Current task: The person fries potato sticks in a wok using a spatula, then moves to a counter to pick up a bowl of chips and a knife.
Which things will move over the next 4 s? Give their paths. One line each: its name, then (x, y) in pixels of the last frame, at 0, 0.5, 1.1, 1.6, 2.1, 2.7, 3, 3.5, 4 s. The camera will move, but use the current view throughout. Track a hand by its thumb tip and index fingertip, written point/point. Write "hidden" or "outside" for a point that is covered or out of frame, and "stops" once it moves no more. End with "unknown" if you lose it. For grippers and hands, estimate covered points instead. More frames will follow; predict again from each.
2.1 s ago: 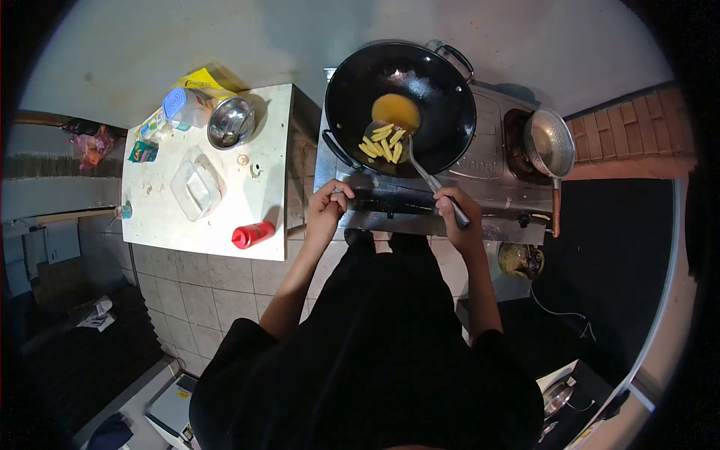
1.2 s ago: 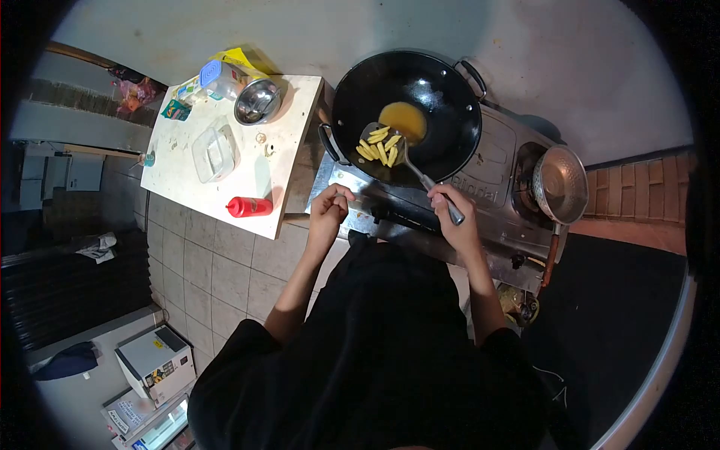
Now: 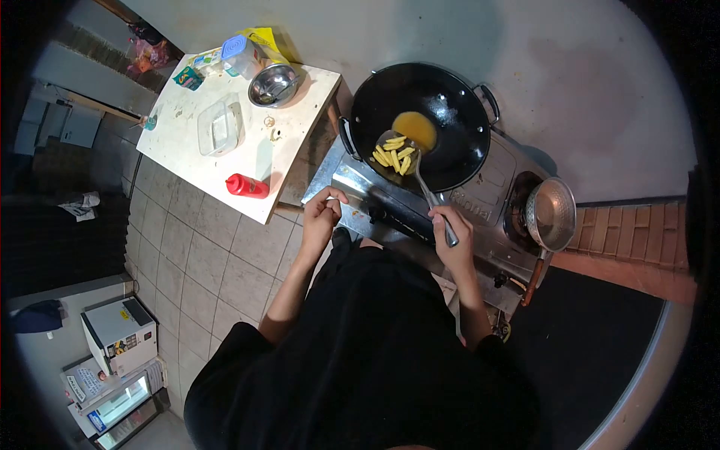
metal slotted spatula: (424, 187) (412, 186) (405, 185) (403, 185) stops
bunch of fried potato sticks: (394, 155) (386, 153) (380, 152) (380, 152) stops
left hand: (332, 215)/(346, 201) (310, 207)/(323, 198) (311, 198)/(325, 192) (294, 201)/(307, 195) (278, 199)/(289, 191) (278, 196)/(289, 188) (279, 195)/(290, 187) (284, 192)/(295, 185) (288, 195)/(299, 187)
right hand: (439, 216)/(436, 213) (428, 218)/(424, 215) (417, 221)/(415, 218) (416, 217)/(412, 217) stops

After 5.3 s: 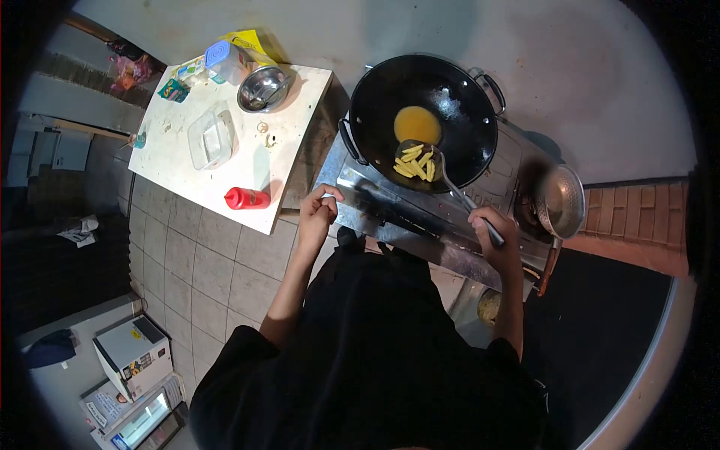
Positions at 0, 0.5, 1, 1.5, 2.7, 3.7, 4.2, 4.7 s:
metal slotted spatula: (452, 189) (454, 176) (461, 172) (459, 172) (454, 175) (459, 182) (470, 181) (443, 175)
bunch of fried potato sticks: (415, 163) (418, 153) (427, 150) (425, 149) (417, 154) (424, 159) (435, 160) (410, 151)
left hand: (327, 212)/(340, 198) (344, 197)/(349, 185) (352, 187)/(348, 178) (349, 187)/(346, 176) (334, 190)/(331, 181) (334, 192)/(330, 186) (334, 192)/(329, 186) (329, 197)/(323, 192)
right hand: (480, 220)/(476, 220) (481, 204)/(478, 203) (488, 201)/(483, 199) (485, 201)/(481, 199) (483, 203)/(479, 204) (488, 217)/(485, 214) (500, 221)/(496, 213) (468, 213)/(465, 210)

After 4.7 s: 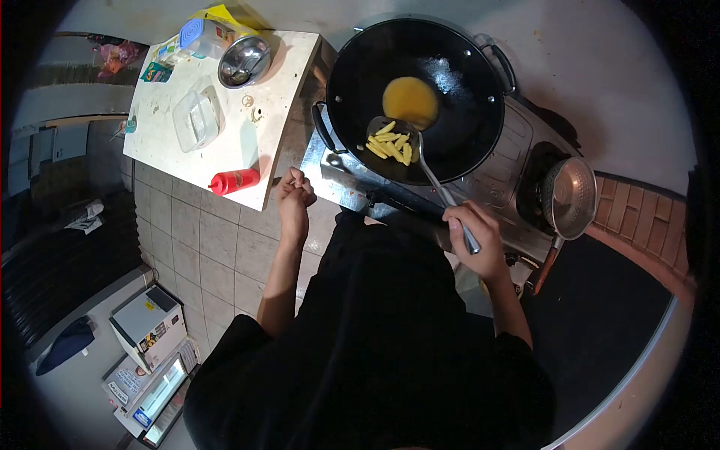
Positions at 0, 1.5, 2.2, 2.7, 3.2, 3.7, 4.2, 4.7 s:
metal slotted spatula: (429, 174) (428, 175) (432, 155) (444, 151) (492, 264) (473, 438) outside outside
bunch of fried potato sticks: (390, 144) (387, 143) (383, 139) (391, 127) (461, 175) (498, 377) outside outside
left hand: (307, 188)/(300, 184) (309, 182)/(306, 176) (330, 178)/(335, 169) (316, 178)/(315, 171) (341, 202)/(340, 206) (438, 360)/(432, 358) (458, 438)/(453, 436) (477, 442)/(472, 441)
right hand: (454, 221)/(450, 217) (454, 218)/(451, 215) (473, 156)/(461, 166) (501, 162)/(488, 167) (531, 318)/(517, 313) outside outside outside

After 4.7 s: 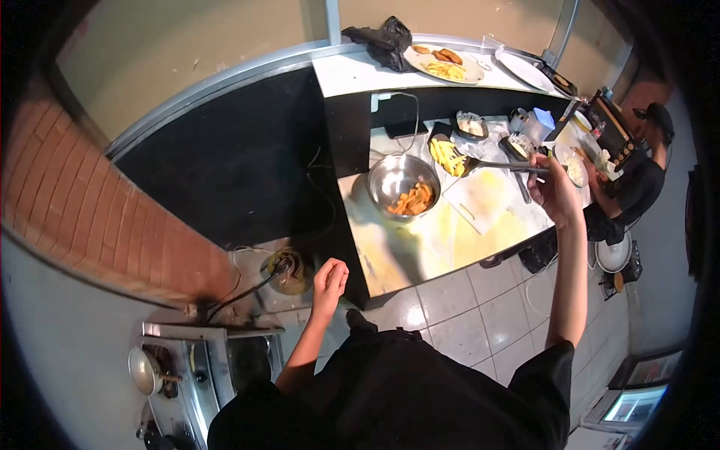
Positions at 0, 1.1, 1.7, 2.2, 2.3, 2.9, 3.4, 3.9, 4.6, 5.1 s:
metal slotted spatula: (493, 165) (495, 54) (504, 62) (503, 58) (504, 56) (508, 66) (507, 68) (521, 67) (524, 67) (408, 171)
bunch of fried potato sticks: (448, 157) (456, 58) (454, 70) stops
single pale yellow potato piece: hidden (403, 236) (410, 230) (409, 229) (409, 230) (409, 228) (403, 230) (442, 102) hidden hidden
left hand: (343, 264)/(347, 274) (411, 231)/(402, 232) (416, 227)/(410, 226) (415, 226)/(408, 225) (416, 226)/(407, 225) (417, 224)/(394, 221) (411, 240)/(391, 231) (442, 122)/(433, 100) (442, 124)/(436, 111) (379, 343)/(376, 334)
right hand: (547, 153)/(534, 159) (516, 40)/(511, 45) (506, 69)/(503, 67) (508, 77)/(505, 70) (511, 76)/(508, 69) (520, 79)/(516, 74) (521, 81)/(516, 77) (531, 81)/(526, 79) (542, 76)/(533, 78) (426, 110)/(416, 127)

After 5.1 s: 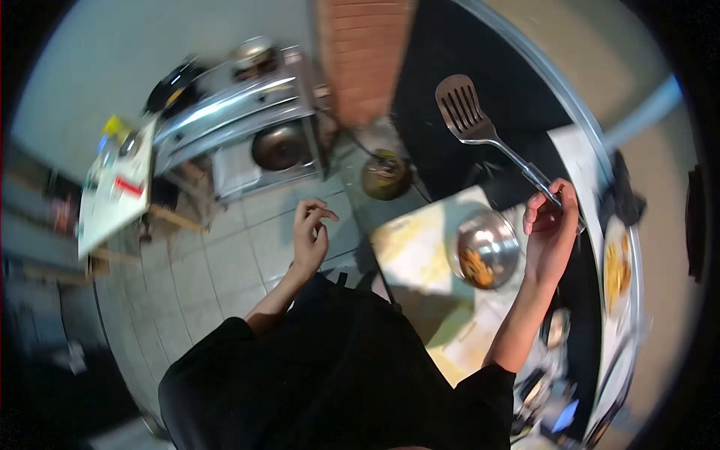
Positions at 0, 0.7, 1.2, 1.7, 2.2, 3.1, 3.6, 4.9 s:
metal slotted spatula: (506, 152) (166, 79) (170, 90) stops
left hand: (321, 225)/(330, 219) (144, 224)/(155, 226) (155, 230)/(167, 233) (156, 224)/(167, 229) (216, 176)/(223, 184) (411, 221)/(412, 229) (410, 213)/(409, 224) (411, 215)/(410, 225)
right hand: (574, 191)/(554, 188) (172, 70)/(173, 73) (169, 86)/(172, 87) (176, 87)/(184, 82) (298, 105)/(294, 104) (621, 240)/(622, 241) (621, 233)/(621, 234) (616, 255)/(616, 251)

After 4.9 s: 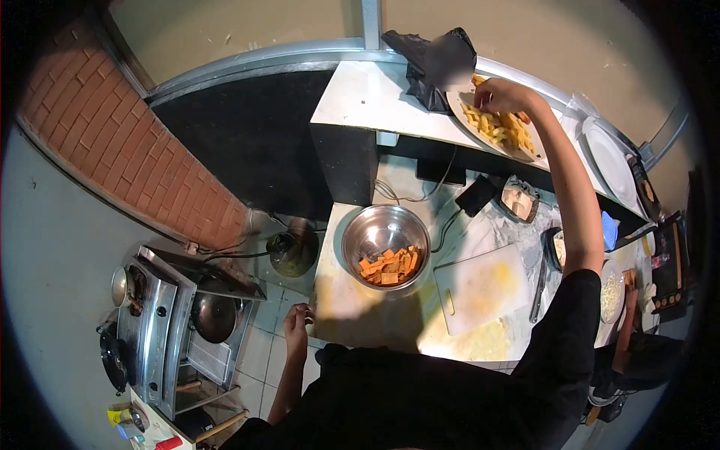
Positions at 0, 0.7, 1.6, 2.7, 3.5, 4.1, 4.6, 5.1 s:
left hand: (302, 306)/(310, 311) (299, 307)/(309, 309) (188, 416)/(189, 397) (156, 422)/(159, 420) (142, 416)/(144, 414) stops
right hand: (484, 110)/(480, 106) (485, 87)/(488, 88) (219, 383)/(214, 376) (118, 366)/(116, 357) (111, 365)/(111, 364) stops

